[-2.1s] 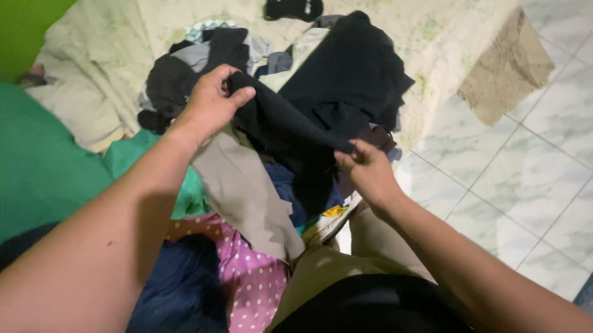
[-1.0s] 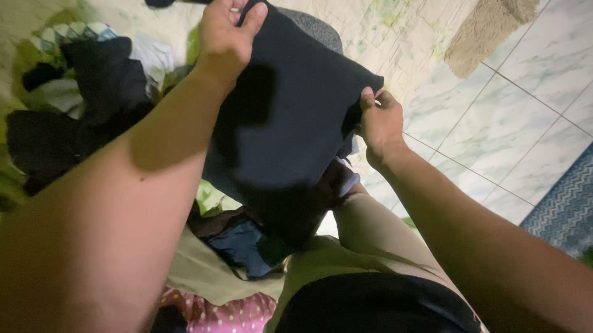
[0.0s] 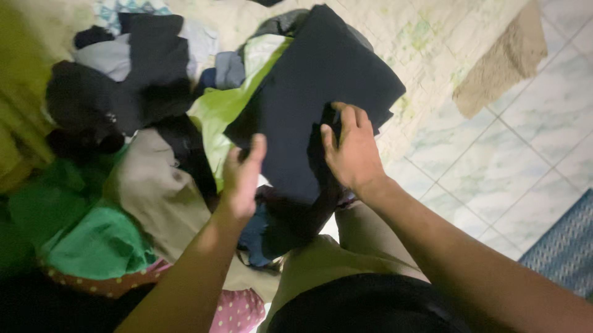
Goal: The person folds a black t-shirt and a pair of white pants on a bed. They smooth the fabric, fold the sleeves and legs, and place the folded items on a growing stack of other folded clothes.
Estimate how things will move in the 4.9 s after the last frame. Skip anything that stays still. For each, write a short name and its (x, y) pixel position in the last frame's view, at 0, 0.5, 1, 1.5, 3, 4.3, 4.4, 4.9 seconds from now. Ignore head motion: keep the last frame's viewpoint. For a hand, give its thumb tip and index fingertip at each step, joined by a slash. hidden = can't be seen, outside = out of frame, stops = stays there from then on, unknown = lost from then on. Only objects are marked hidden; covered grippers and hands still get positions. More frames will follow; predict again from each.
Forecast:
black t-shirt with red logo: (310, 106) (314, 132) (357, 186) (353, 240) (285, 269) (447, 181) (470, 172) outside
left hand: (258, 138)/(258, 149) (304, 136)/(275, 115) (515, 249)/(544, 219) outside (5, 235)/(119, 171) (348, 115)/(465, 43) (366, 85)/(459, 24) outside
right hand: (326, 127)/(337, 104) (332, 110)/(340, 97) (508, 237)/(490, 214) (578, 330)/(542, 291) (454, 247)/(334, 226) (571, 239)/(477, 212) outside/(515, 196) outside

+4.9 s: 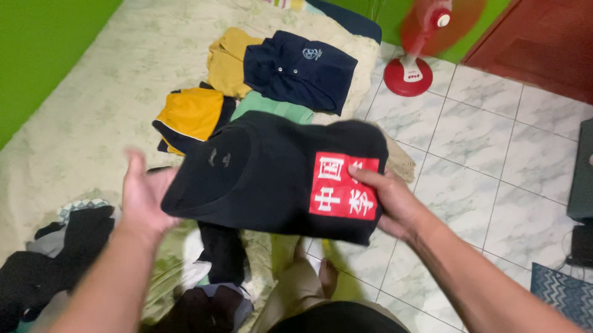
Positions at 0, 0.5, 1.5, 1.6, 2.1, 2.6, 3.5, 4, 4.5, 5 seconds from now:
black t-shirt with red logo: (278, 176) (307, 97) (269, 24) (271, 27) (271, 43) (279, 50) (275, 41) stops
left hand: (132, 147)/(208, 159) (251, 85)/(261, 100) (240, 8)/(241, 19) (243, 12)/(245, 25) (249, 33)/(250, 46) (254, 40)/(251, 47) (258, 76)/(271, 43) (242, 77)/(246, 37) (184, 168)/(183, 178) (222, 264)/(228, 274)
right hand: (351, 167)/(342, 161) (360, 91)/(355, 88) (315, 40)/(321, 34) (315, 46)/(322, 40) (313, 61)/(320, 54) (320, 79)/(327, 86) (288, 91)/(296, 56) (303, 91)/(315, 52) (288, 104)/(291, 106) (224, 162)/(224, 163)

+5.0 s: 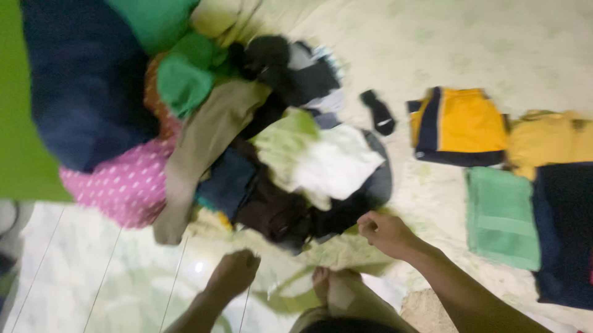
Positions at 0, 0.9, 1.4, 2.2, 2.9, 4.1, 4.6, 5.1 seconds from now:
white pants: (317, 159) (317, 159) (317, 159) (287, 172) (199, 170) (197, 209) (225, 210) (246, 162)
left hand: (258, 255)/(250, 262) (201, 192)/(198, 195) (200, 183)/(198, 185) (214, 164)/(216, 151) (129, 166)/(175, 158) (126, 185)/(142, 164) (163, 169)/(171, 151) (147, 165)/(150, 142)
right hand: (362, 228)/(362, 223) (299, 222)/(299, 213) (277, 212)/(298, 182) (282, 195)/(292, 185) (213, 159)/(222, 148) (224, 244)/(247, 200) (289, 233)/(293, 219) (298, 253)/(304, 239)

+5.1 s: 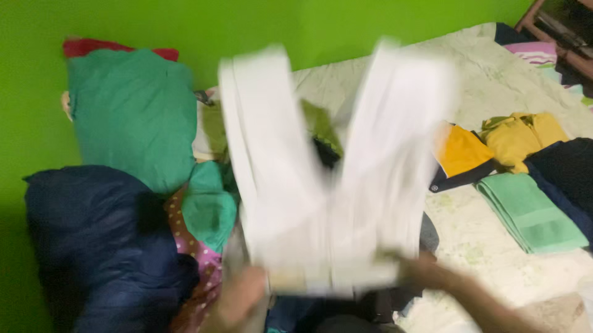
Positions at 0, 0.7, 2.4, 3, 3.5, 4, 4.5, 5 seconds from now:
white pants: (329, 203) (324, 132) (314, 195) (308, 220) (307, 229) (287, 226) (299, 225) (307, 219)
left hand: (258, 237)/(257, 214) (238, 203)/(242, 178) (242, 237)/(248, 222) (263, 232)/(251, 223) (261, 249)/(250, 248) (320, 246)/(315, 214) (334, 223)/(314, 228) (306, 212)/(302, 203)
right hand: (404, 261)/(400, 248) (420, 187)/(411, 160) (395, 242)/(392, 236) (366, 236)/(381, 223) (378, 226)/(375, 218) (318, 239)/(313, 225) (334, 236)/(321, 242) (336, 219)/(321, 212)

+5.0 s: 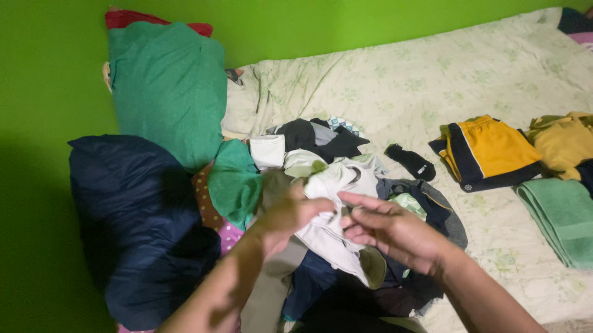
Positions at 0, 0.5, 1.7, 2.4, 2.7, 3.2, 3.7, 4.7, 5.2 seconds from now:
white pants: (334, 208) (355, 180) (345, 227) (318, 213) (296, 209) (332, 224) (343, 219) (335, 210) (334, 206)
left hand: (335, 202)/(329, 192) (319, 153)/(341, 148) (324, 208)/(339, 207) (271, 214)/(294, 209) (261, 218)/(292, 219) (274, 216)/(257, 191) (331, 234)/(328, 219) (341, 235)/(339, 229) (340, 237)/(342, 226)
right hand: (363, 211)/(347, 202) (351, 190)/(333, 193) (367, 194)/(349, 204) (335, 176)/(332, 183) (328, 253)/(335, 223) (384, 202)/(372, 188) (357, 227)/(347, 209) (361, 243)/(353, 232) (358, 244)/(345, 227)

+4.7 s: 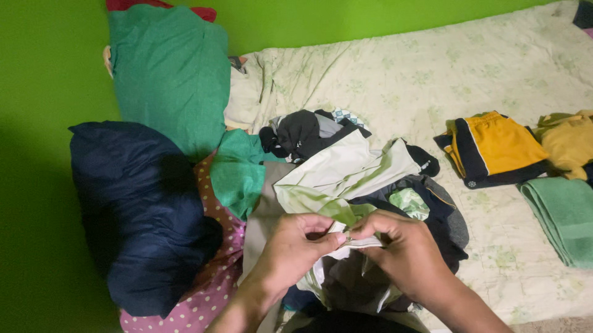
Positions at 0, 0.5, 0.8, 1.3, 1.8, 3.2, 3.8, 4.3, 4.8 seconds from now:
white pants: (338, 213) (337, 208) (335, 204) (339, 208) (344, 208) (334, 207) (332, 202) (340, 214) (330, 193)
left hand: (343, 238)/(341, 231) (342, 241)/(345, 229) (340, 235)/(344, 221) (340, 224)/(339, 213) (343, 212)/(332, 202) (310, 196)/(300, 196) (334, 209)/(317, 198) (374, 282)/(378, 264) (306, 257)/(320, 246)
right hand: (363, 247)/(356, 235) (360, 249)/(348, 231) (346, 247)/(341, 201) (342, 233)/(345, 223) (353, 216)/(357, 201) (369, 190)/(371, 195) (344, 205)/(339, 213) (333, 219)/(326, 202) (370, 164)/(341, 158)

